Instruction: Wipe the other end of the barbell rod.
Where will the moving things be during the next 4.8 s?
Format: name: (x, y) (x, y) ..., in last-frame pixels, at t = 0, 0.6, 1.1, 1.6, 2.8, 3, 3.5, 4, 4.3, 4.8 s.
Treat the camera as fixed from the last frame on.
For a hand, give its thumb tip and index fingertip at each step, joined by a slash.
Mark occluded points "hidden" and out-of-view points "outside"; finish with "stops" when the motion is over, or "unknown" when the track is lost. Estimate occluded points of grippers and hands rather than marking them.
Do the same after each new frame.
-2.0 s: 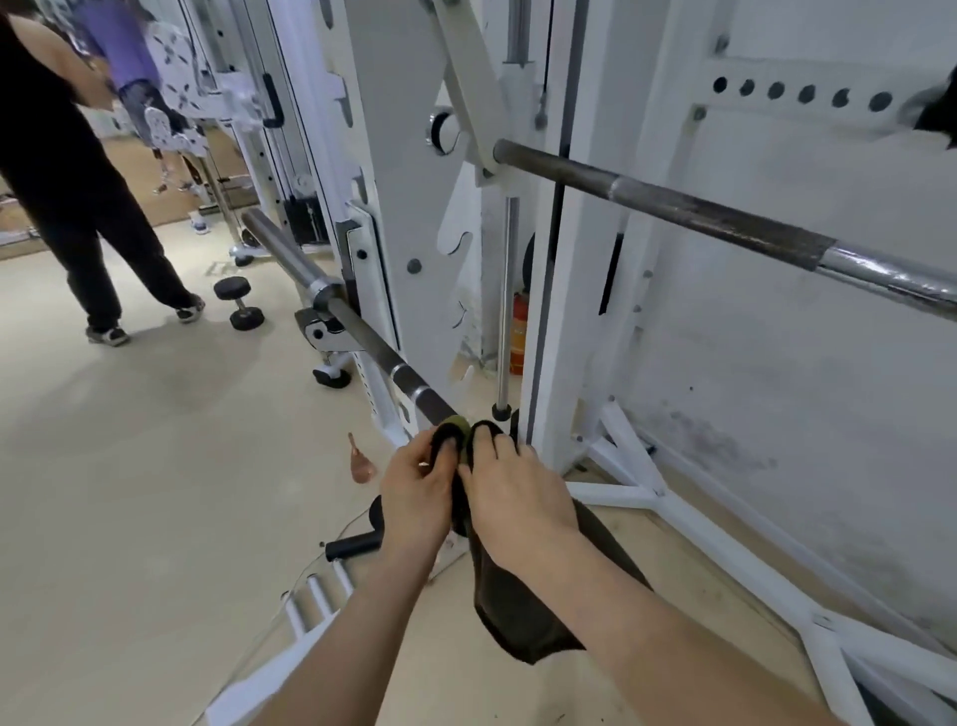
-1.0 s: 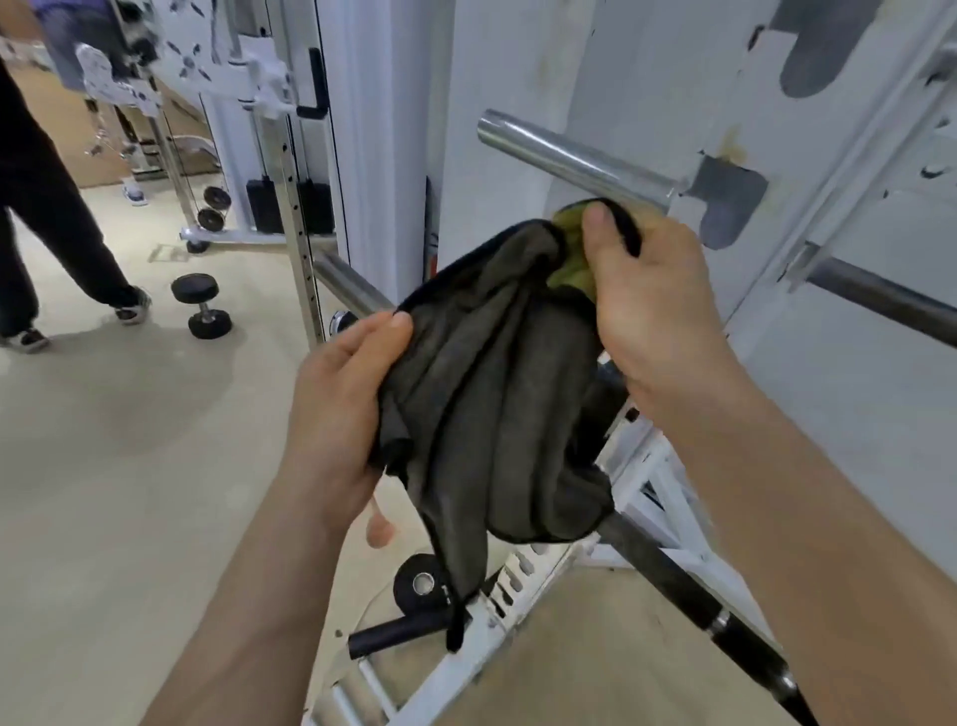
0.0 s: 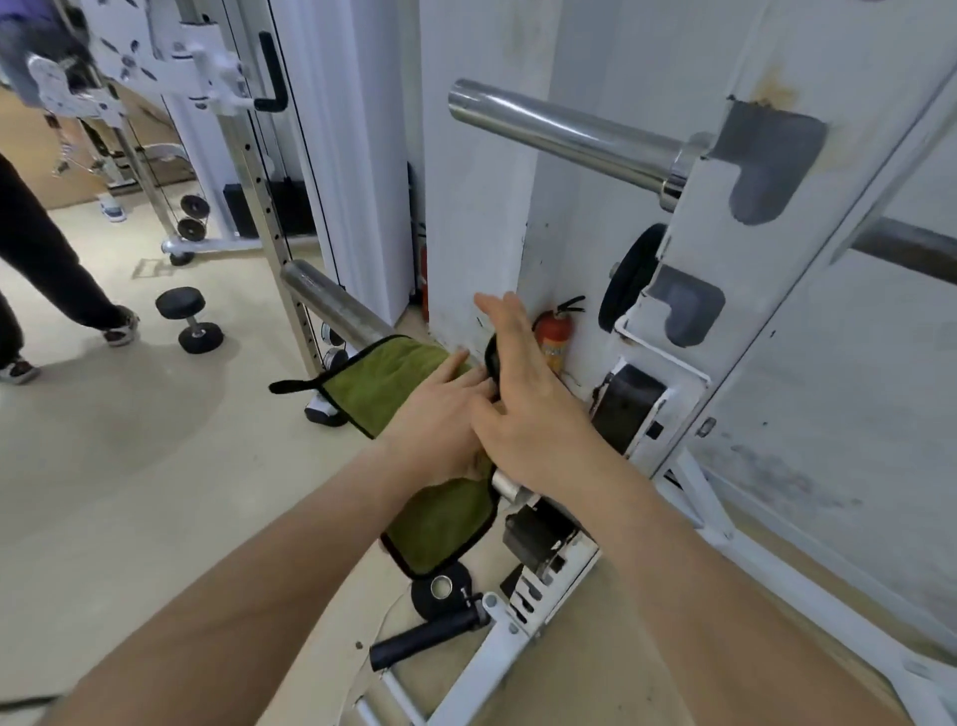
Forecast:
green and dark gray cleaning cloth: (411, 434) (353, 344) (309, 311) (328, 313) (348, 392) (376, 396) (392, 404) (430, 453) (460, 476) (381, 404)
left hand: (488, 459)/(509, 409) (361, 362)/(388, 312) (323, 317)/(340, 284) (290, 267)/(298, 272) (338, 353)/(308, 384) (378, 370)/(375, 339) (454, 321)/(419, 359) (449, 410)/(478, 380) (468, 442)/(496, 411) (392, 378)/(407, 329)
right hand: (481, 392)/(468, 296) (432, 418)/(461, 378) (394, 394)/(418, 372) (397, 392)/(422, 371) (373, 370)/(390, 335) (391, 343)/(396, 354) (458, 352)/(461, 354) (474, 472)/(513, 388) (471, 439)/(501, 350) (415, 418)/(455, 395)

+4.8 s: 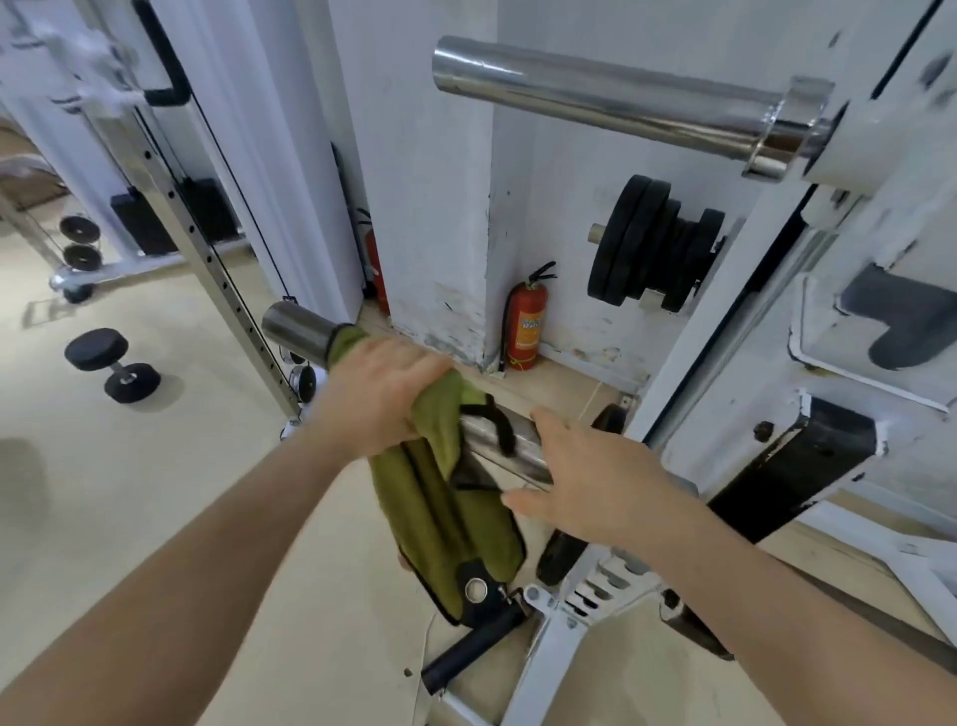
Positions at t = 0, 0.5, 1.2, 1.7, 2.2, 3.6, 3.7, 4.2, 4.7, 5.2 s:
green and dark gray cleaning cloth: (437, 464) (313, 398) (455, 472) (390, 412) (310, 381) (280, 334) (276, 337) (402, 392) (437, 507) (532, 476)
left hand: (440, 429)/(444, 366) (337, 375)/(353, 333) (434, 438)/(438, 374) (393, 423)/(395, 357) (301, 363)/(325, 328) (288, 308)/(286, 324) (280, 308)/(286, 320) (299, 286)/(287, 315) (370, 326)/(353, 352) (362, 334)/(355, 360)
right hand: (502, 484)/(535, 440) (512, 487)/(531, 457) (498, 492)/(509, 417) (544, 419)/(521, 380) (402, 419)/(447, 358) (272, 349)/(305, 282) (271, 342)/(298, 310) (306, 362)/(332, 320) (407, 430)/(456, 400) (492, 470)/(574, 443)

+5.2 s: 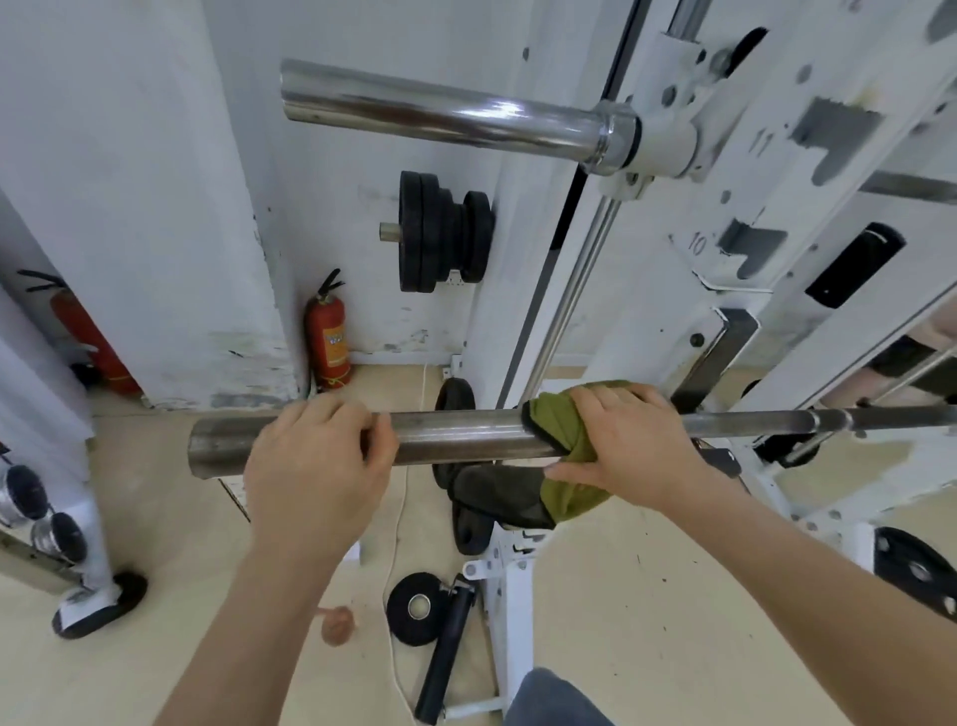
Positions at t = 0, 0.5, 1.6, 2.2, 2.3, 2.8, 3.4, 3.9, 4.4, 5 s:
green and dark gray cleaning cloth: (568, 449) (646, 433) (619, 434) (636, 500) (616, 489) (638, 491) (634, 468) (596, 508) (468, 464) (460, 470)
left hand: (377, 406)/(369, 436) (503, 399)/(467, 424) (491, 399)/(473, 453) (494, 389)/(468, 421) (523, 367)/(494, 400) (542, 439)/(526, 417) (550, 431)/(533, 418) (535, 396)/(504, 429) (410, 444)/(403, 380) (507, 426)/(447, 430)
right hand: (545, 462)/(574, 409) (689, 351)/(678, 311) (641, 476)/(655, 412) (624, 465)/(628, 434) (624, 451)/(623, 415) (622, 466)/(626, 431) (579, 455)/(603, 430) (591, 389)/(609, 418) (387, 343)/(380, 374) (543, 364)/(544, 416)

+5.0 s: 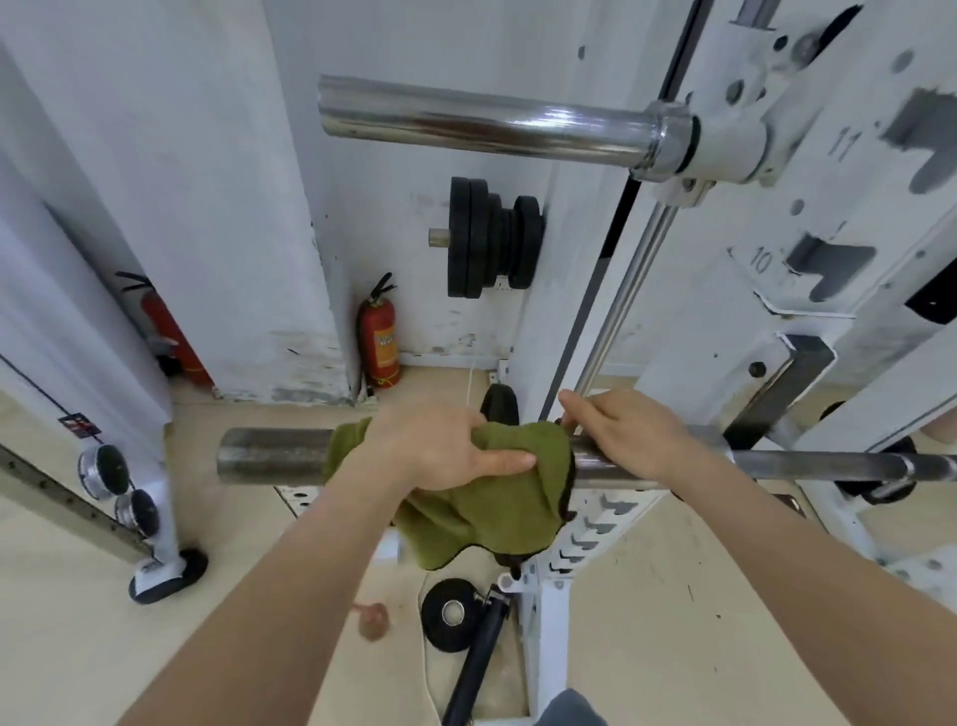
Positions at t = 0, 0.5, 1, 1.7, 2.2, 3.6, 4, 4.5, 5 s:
green and dark gray cleaning cloth: (471, 497) (319, 491) (506, 488) outside outside (789, 526) (825, 484) (917, 479) (950, 477)
left hand: (520, 454)/(462, 452) (404, 407)/(370, 451) (639, 433)/(656, 424) outside outside (771, 478)/(774, 455) (757, 486)/(765, 455) (826, 485)/(820, 454) (808, 461)/(809, 449)
right hand: (563, 388)/(567, 440) (550, 391)/(567, 428) (673, 413)/(663, 396) outside outside (778, 460)/(789, 458) (771, 471)/(784, 467) (838, 480)/(842, 466) (868, 474)/(862, 461)

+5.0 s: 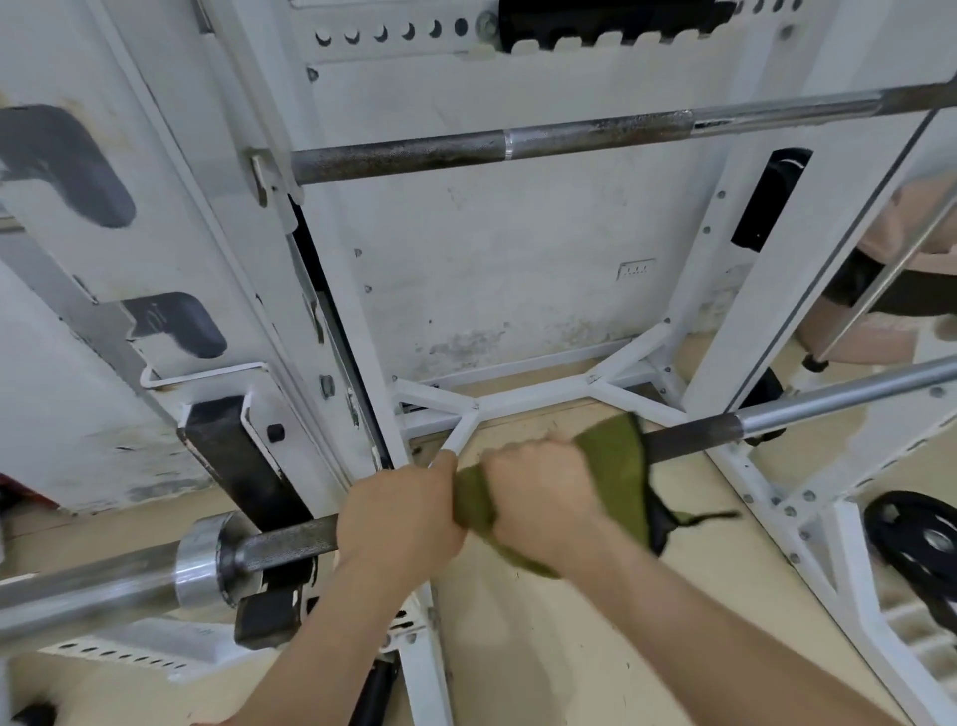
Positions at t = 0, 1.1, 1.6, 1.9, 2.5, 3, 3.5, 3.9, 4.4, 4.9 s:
green and dark gray cleaning cloth: (591, 486) (626, 473) (740, 443) (555, 517) (535, 533) (511, 544) (598, 477) (721, 494) (608, 479) (729, 449)
left hand: (446, 502)/(434, 491) (446, 515)/(432, 518) (454, 522)/(445, 520) (457, 511)/(440, 519) (456, 522)/(438, 523) (456, 513)/(455, 503) (522, 532)/(538, 426) (683, 478)/(675, 456) (545, 508)/(536, 491) (667, 460)/(658, 447)
right hand: (512, 501)/(499, 489) (553, 489)/(543, 471) (646, 463)/(635, 450) (614, 474)/(623, 470) (585, 476)/(595, 476) (514, 502)/(509, 497) (516, 496)/(515, 484) (702, 465)/(697, 411) (764, 441)/(769, 416) (768, 425)/(771, 418)

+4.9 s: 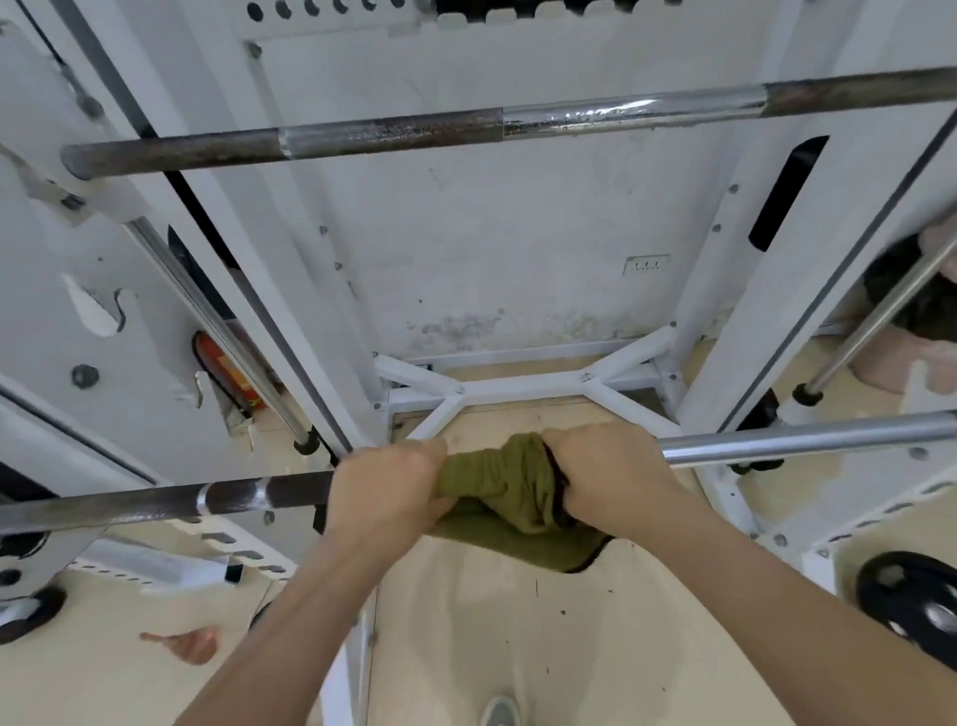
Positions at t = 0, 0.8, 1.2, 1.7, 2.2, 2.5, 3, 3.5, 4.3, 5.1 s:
green and dark gray cleaning cloth: (501, 494) outside outside outside outside outside outside outside outside outside
left hand: (433, 495)/(412, 482) (884, 425)/(879, 420) (897, 469)/(884, 400) (749, 436)/(753, 443) (747, 444)/(753, 448) (772, 444)/(774, 444) (934, 430)/(915, 417) outside outside (950, 454)/outside
right hand: (550, 474)/(553, 467) (955, 409)/(905, 390) (892, 456)/(903, 420) (886, 439)/(907, 436) (885, 446)/(900, 439) outside outside outside outside outside

